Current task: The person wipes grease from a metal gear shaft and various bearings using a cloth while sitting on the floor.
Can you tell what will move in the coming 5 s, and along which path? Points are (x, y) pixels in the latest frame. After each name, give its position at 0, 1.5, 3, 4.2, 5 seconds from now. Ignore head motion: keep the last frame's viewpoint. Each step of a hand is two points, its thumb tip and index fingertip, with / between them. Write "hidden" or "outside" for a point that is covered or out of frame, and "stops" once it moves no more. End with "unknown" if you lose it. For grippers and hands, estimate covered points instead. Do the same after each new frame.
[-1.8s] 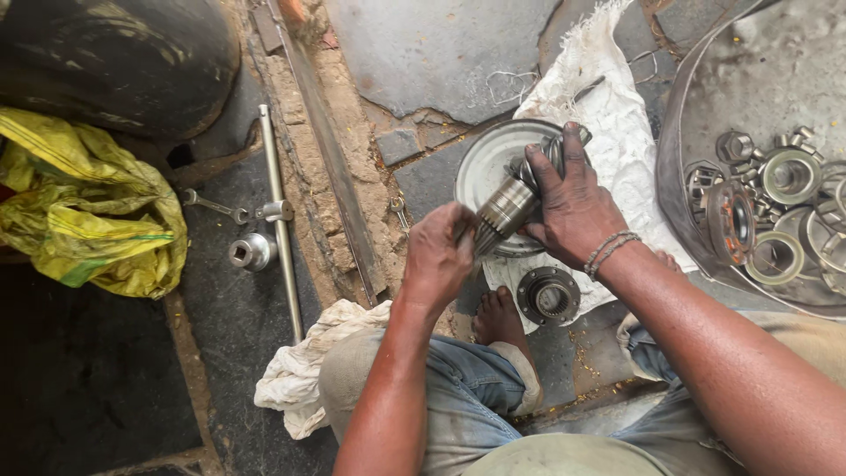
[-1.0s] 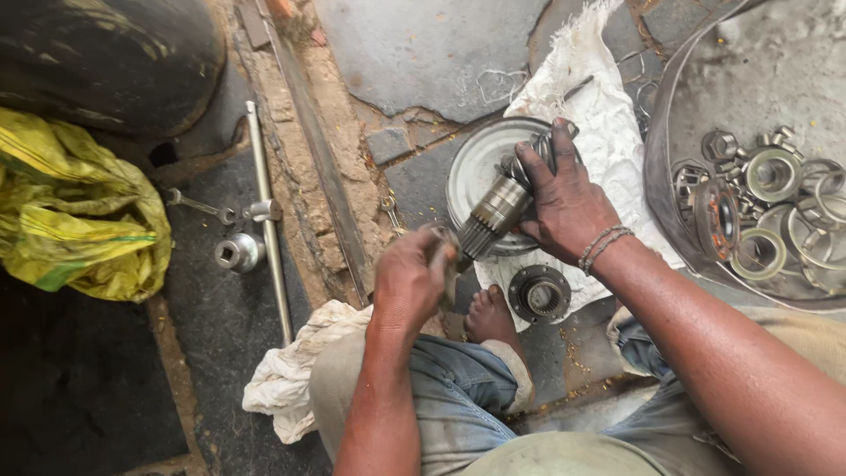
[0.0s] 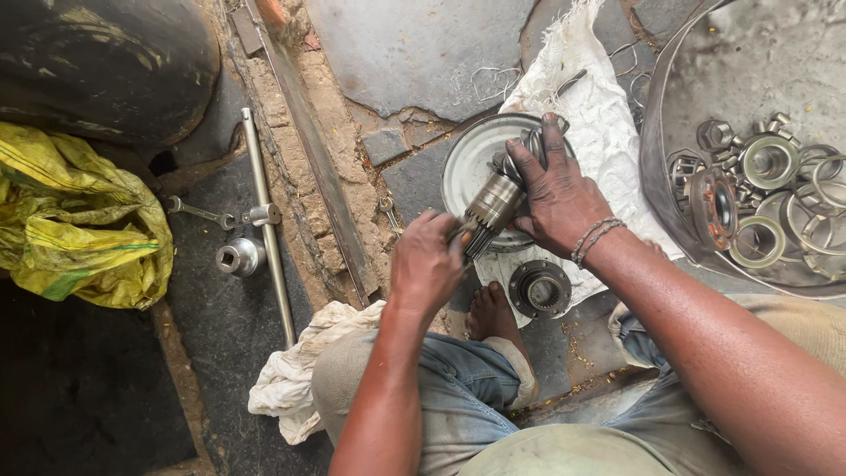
splined steel pinion gear shaft: (501, 196) (490, 182) (483, 194) (451, 211) (469, 197)
left hand: (464, 234)/(462, 234) (454, 245)/(451, 241) (425, 234)/(425, 235) (378, 220)/(379, 217) (400, 218)/(419, 205)
right hand: (518, 226)/(511, 143) (515, 200)/(484, 125) (481, 163)/(530, 151) (463, 214)/(456, 193) (432, 241)/(427, 235)

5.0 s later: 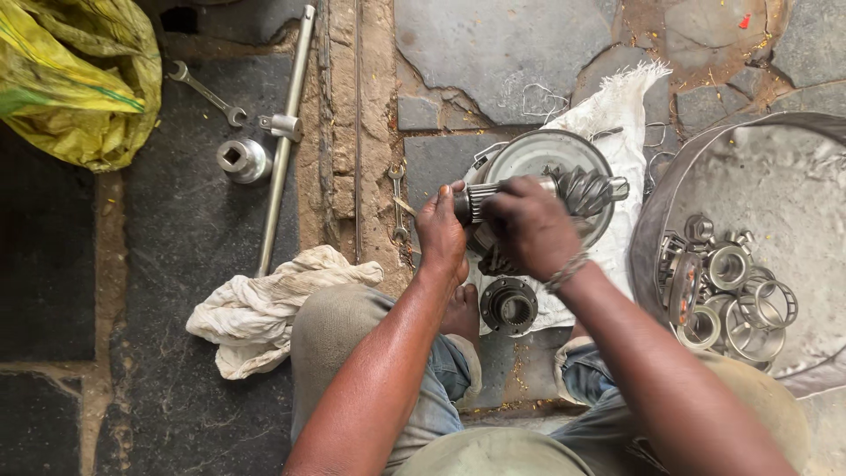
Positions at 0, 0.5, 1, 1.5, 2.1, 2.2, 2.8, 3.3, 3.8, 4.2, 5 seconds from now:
splined steel pinion gear shaft: (531, 194) (533, 193) (520, 194) (522, 183) (552, 162) (553, 164) (558, 205) (558, 183) (532, 185) stops
dark greasy rag: (498, 254) (504, 256) (522, 260) (582, 271) stops
flanged steel nut: (699, 229) (699, 229) (699, 229) (699, 229) (711, 168) (732, 113) (500, 236) (506, 213) (458, 196) stops
left hand: (444, 188)/(464, 184) (438, 184)/(459, 181) (444, 170)/(445, 168) (537, 223)/(525, 170) (524, 201)/(520, 164) (514, 198)/(505, 162) (475, 228)/(483, 192) (486, 223)/(486, 193) (446, 187)/(445, 192) (442, 185)/(443, 192) (439, 184)/(437, 180)
right hand: (492, 219)/(490, 212) (503, 218)/(494, 217) (550, 246)/(554, 232) (664, 239)/(669, 239) (706, 162)/(721, 164) (729, 118)/(742, 112) (508, 200)/(497, 184) (499, 200)/(489, 180) (565, 216)/(568, 148) (564, 208)/(563, 147) (562, 208)/(562, 148)

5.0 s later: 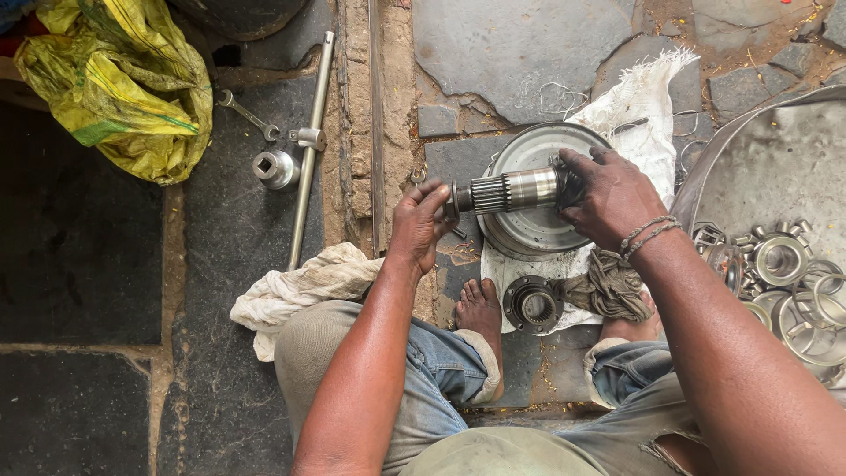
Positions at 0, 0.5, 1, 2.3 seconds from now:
left hand: (444, 190)/(444, 187) (444, 183)/(449, 200) (449, 190)/(452, 186) (451, 189)/(451, 203)

